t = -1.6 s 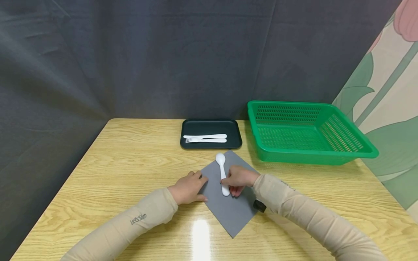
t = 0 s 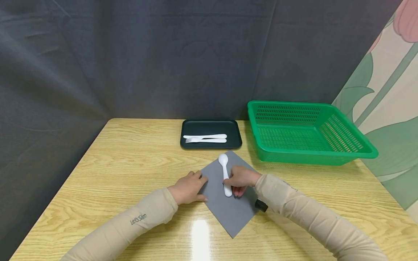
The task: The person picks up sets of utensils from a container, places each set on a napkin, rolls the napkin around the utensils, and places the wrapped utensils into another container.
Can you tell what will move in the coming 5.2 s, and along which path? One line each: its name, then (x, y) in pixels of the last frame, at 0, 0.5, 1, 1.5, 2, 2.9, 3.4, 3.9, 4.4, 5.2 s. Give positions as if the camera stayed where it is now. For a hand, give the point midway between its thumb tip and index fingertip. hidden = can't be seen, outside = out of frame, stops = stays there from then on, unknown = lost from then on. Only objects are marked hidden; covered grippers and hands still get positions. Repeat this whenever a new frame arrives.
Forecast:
right hand: (233, 187) (232, 181) (233, 175) (231, 166) (229, 158) (228, 149) (227, 143) (225, 141) stops

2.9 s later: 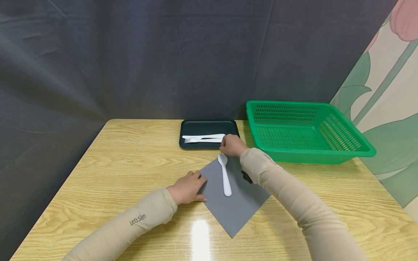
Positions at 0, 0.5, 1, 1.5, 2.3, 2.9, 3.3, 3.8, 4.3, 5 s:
right hand: (227, 149) (226, 143) (224, 141) (222, 139) (222, 140) (222, 142) (222, 143) (222, 139) (223, 138) (224, 135)

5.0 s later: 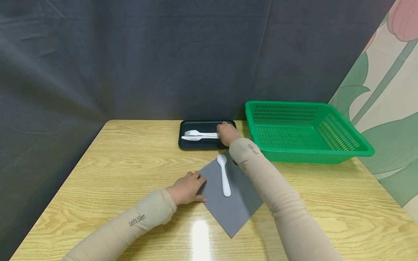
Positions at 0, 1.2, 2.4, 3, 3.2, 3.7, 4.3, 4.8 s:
white plastic fork: (205, 134) (207, 131) (210, 133) (212, 135) (212, 135) (212, 137) (215, 138) (215, 141)
right hand: (223, 135) (227, 133) (230, 138) (232, 140) (232, 141) (233, 144) (235, 146) (236, 149)

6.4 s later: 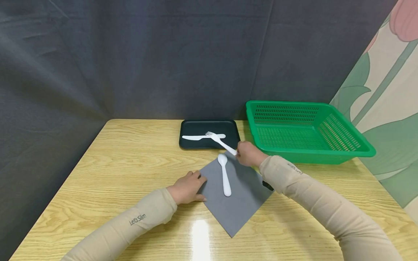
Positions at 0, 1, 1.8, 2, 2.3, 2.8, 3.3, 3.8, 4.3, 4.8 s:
white plastic fork: (223, 144) (227, 148) (229, 151) (230, 151) (231, 153) (232, 156) (233, 159) (234, 163) (233, 166) (233, 169)
right hand: (242, 156) (243, 162) (244, 167) (244, 169) (243, 171) (243, 174) (242, 177) (242, 181) (241, 183) (240, 186)

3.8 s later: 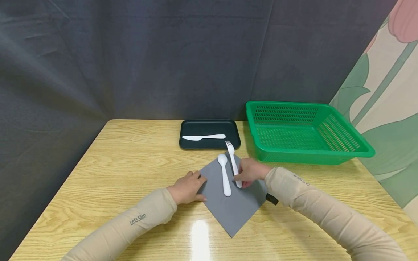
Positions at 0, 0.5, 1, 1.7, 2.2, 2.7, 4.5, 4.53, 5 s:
white plastic fork: (234, 163) (233, 166) (233, 169) (232, 172) stops

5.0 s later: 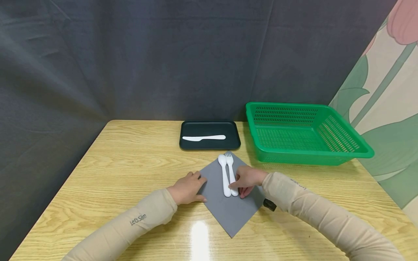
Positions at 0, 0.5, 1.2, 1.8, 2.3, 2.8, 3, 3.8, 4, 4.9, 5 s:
right hand: (238, 188) (239, 188) (239, 188) (238, 186) (239, 186) (239, 183) (238, 180) (235, 165) (233, 161) (228, 149) (228, 148)

